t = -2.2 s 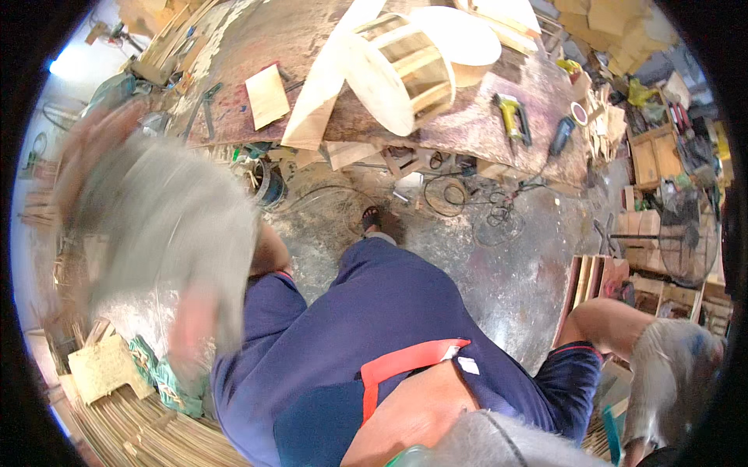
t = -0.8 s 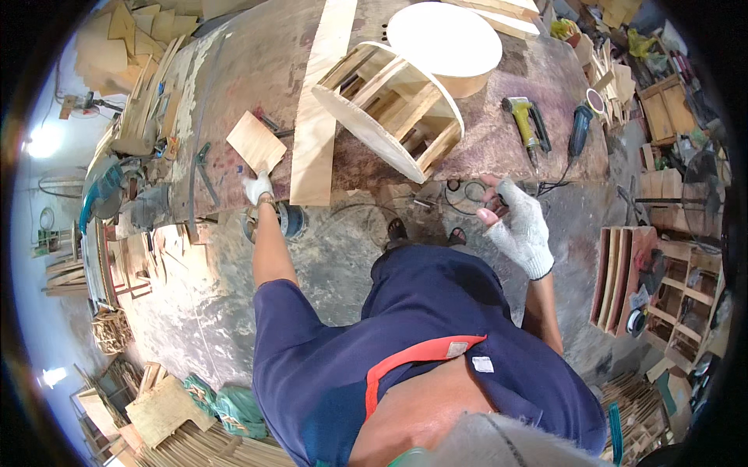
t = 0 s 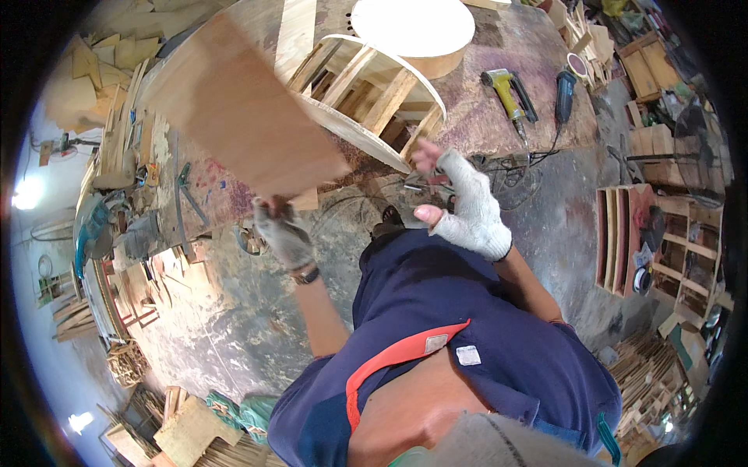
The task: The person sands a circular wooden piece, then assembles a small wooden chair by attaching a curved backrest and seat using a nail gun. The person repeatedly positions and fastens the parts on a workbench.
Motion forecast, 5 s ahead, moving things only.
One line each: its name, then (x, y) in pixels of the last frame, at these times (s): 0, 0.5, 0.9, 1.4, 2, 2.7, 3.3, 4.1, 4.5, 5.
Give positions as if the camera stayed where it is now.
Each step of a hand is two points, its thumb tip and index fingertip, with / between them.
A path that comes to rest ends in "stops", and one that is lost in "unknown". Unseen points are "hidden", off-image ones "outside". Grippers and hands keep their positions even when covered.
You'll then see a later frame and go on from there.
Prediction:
thin rectangular plywood sheet: (243, 111) (518, 94) (549, 106) (457, 136) (414, 124) (404, 126) (400, 120) (341, 69) (367, 76) (392, 87)
oval wooden frame with slats: (368, 102) (368, 102) (364, 107) (388, 113) (379, 122) (374, 101) (385, 130) (351, 91) (358, 97) (381, 102)
left hand: (265, 201)/(266, 194) (426, 162)/(410, 142) (381, 105)/(362, 80) (339, 54)/(353, 51) (356, 64)/(351, 49) (349, 70)/(343, 54) (387, 61)/(352, 47) (338, 31)/(317, 32) (362, 43)/(318, 44) (404, 64)/(343, 42)
right hand: (415, 209)/(425, 141) (544, 111)/(546, 125) (574, 122)/(576, 137) (502, 130)/(518, 145) (449, 103)/(460, 112) (433, 106)/(450, 117) (421, 88)/(434, 92) (370, 104)/(383, 49) (398, 126)/(413, 72) (405, 155)/(433, 91)

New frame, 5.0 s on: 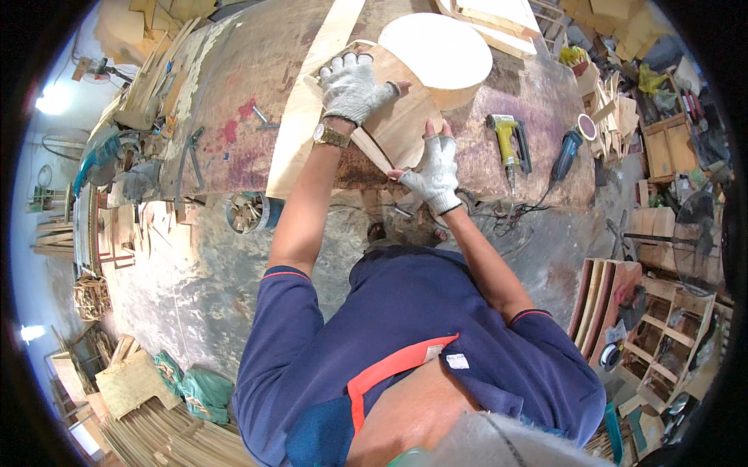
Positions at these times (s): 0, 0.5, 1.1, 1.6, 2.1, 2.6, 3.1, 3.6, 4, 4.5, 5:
thin rectangular plywood sheet: (395, 107) (385, 107) (364, 92) (352, 84) (350, 87) (348, 111) (357, 109) (367, 116) (368, 116) (360, 126) (362, 149)
oval wooden frame with slats: (380, 119) (369, 117) (353, 106) (351, 102) (351, 102) (347, 118) (359, 118) (367, 120) (371, 119) (360, 114) (359, 125)
left hand: (408, 89)/(362, 56) (397, 85)/(352, 54) (362, 65)/(329, 51) (349, 51)/(327, 50) (370, 68)/(338, 37) (376, 109)/(345, 53) (389, 116)/(353, 60) (399, 116)/(366, 60) (393, 105)/(366, 61) (399, 138)/(366, 77) (409, 174)/(375, 108)
right hand: (391, 173)/(431, 120) (380, 171)/(422, 117) (364, 149)/(393, 92) (359, 133)/(374, 83) (361, 119)/(390, 82) (372, 156)/(389, 126) (391, 162)/(405, 133) (399, 164)/(416, 140) (399, 164)/(420, 140) (458, 157)/(466, 144) (497, 142)/(518, 128)

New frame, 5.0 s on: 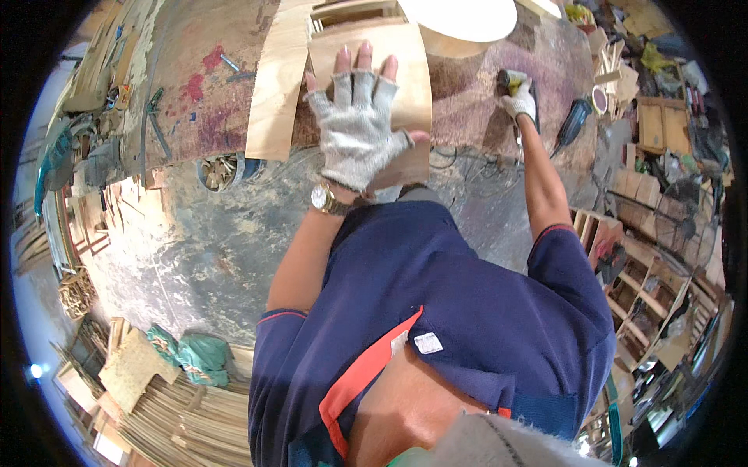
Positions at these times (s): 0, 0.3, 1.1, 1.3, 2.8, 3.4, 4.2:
thin rectangular plywood sheet: (372, 107) (383, 110) (397, 96) (404, 94) (358, 139) stops
yellow pneumatic nail gun: (513, 93) (522, 78) (444, 19) (418, 11) outside (351, 22) (342, 14)
strip of nails: (241, 77) (241, 77) (241, 77) (241, 77) (241, 77) (252, 60) (284, 19)
left hand: (430, 141)/(392, 60) (432, 155)/(402, 75) (426, 146)/(413, 75) (423, 143)/(413, 76) (327, 75)/(312, 87) (260, 81)/(256, 71) (283, 23)/(285, 19)
right hand: (502, 93)/(525, 82) (516, 79)/(514, 69) (446, 37)/outside (422, 29)/outside outside outside/(338, 9) outside

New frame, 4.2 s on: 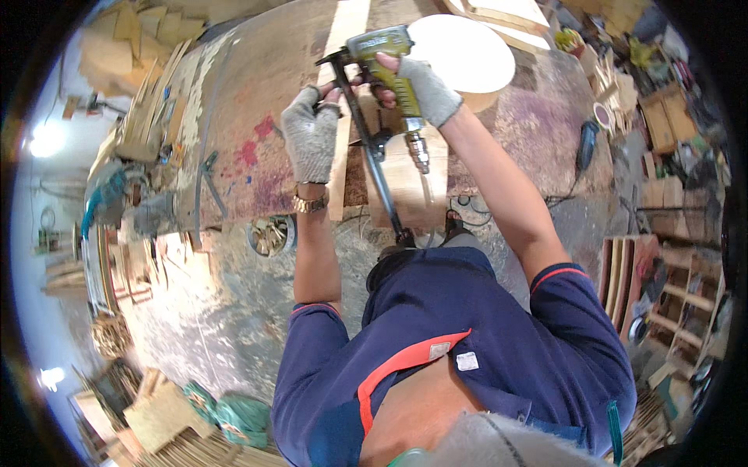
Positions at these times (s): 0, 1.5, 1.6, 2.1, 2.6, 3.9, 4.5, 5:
thin rectangular plywood sheet: (407, 175) (407, 175) (407, 175) (405, 147) (407, 146) (403, 155) stops
oval wooden frame with slats: (400, 140) (400, 140) (400, 140) (397, 123) (398, 123) (405, 126) (395, 130) (398, 130)
yellow pneumatic nail gun: (380, 82) (369, 84) (371, 81) (489, 58) (482, 75) (410, 50) (406, 51) (413, 64)
left hand: (334, 91)/(334, 89) (311, 53)/(338, 45) (317, 47)/(334, 38) (421, 119)/(395, 91) (418, 118)/(394, 92) (422, 114)/(398, 102) (446, 130)/(433, 122) (458, 139)/(442, 135)
right hand: (379, 55)/(357, 62) (368, 59)/(352, 67) (373, 54)/(364, 64) (497, 13)/(480, 21) (468, 79)/(447, 55) (395, 60)/(398, 58) (393, 64)/(392, 59) (408, 76)/(405, 66)

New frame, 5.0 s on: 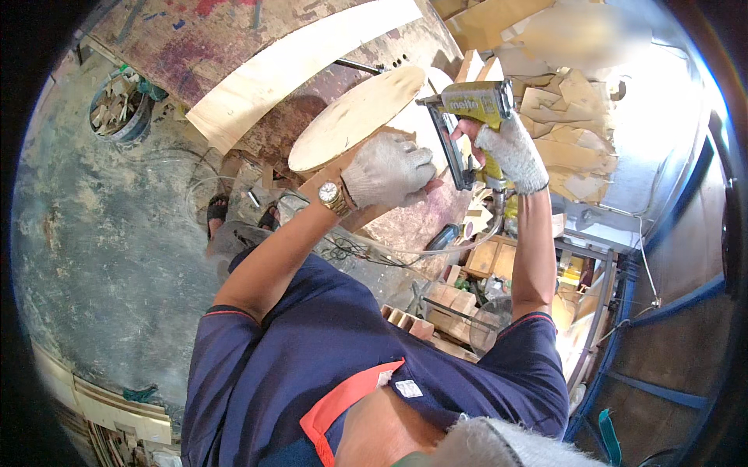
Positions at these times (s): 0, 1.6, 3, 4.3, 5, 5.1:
thin rectangular plywood sheet: (380, 163) (400, 162) (390, 162) (386, 163) (356, 166) (351, 165)
oval wooden frame with slats: (374, 131) (387, 136) (403, 147) (375, 141) (378, 150) (374, 149)
yellow pneumatic nail gun: (470, 123) (496, 183) (442, 199) (460, 173) (393, 229) (391, 229)
left hand: (424, 187)/(416, 174) (422, 181)/(422, 170) (402, 153)/(412, 131) (383, 189)/(360, 132) (327, 201)/(316, 156) (324, 199)/(311, 157)
right hand: (461, 126)/(457, 113) (483, 184)/(483, 164) (430, 220)/(444, 186) (450, 199)/(454, 168) (382, 234)/(384, 218) (380, 236)/(382, 219)

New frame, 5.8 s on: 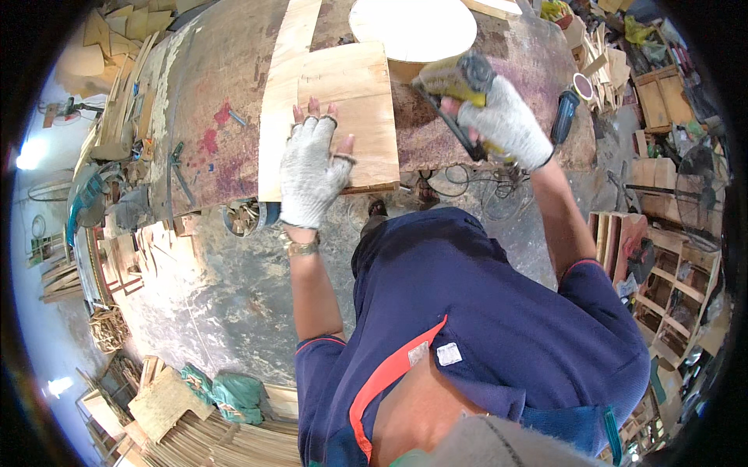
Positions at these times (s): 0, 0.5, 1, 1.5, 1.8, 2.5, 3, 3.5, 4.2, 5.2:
thin rectangular plywood sheet: (345, 114) (348, 106) (358, 103) (368, 105) (372, 103) (384, 103) (385, 103) (387, 115) (389, 113) (371, 120)
oval wooden frame with slats: (346, 126) (349, 122) (359, 121) (371, 119) (373, 117) (357, 117) (353, 119) (345, 124) (347, 124) (354, 122)
yellow pneumatic nail gun: (458, 96) (430, 63) (428, 81) (442, 116) (442, 107) (352, 51) (367, 64) (369, 90) (398, 98) (451, 111)
left hand: (357, 151)/(336, 110) (383, 165)/(338, 103) (390, 162)/(344, 100) (395, 159)/(351, 98) (393, 148)/(347, 101) (363, 121)/(321, 110) (363, 120)/(322, 105) (370, 125)/(305, 103) (380, 135)/(304, 96) (393, 193)/(381, 200)
right hand: (441, 103)/(440, 92) (417, 78)/(418, 65) (421, 108)/(432, 73) (448, 142)/(437, 100) (442, 137)/(434, 101) (359, 61)/(337, 46) (369, 92)/(360, 62) (372, 125)/(366, 94) (406, 131)/(388, 98) (456, 145)/(444, 105)

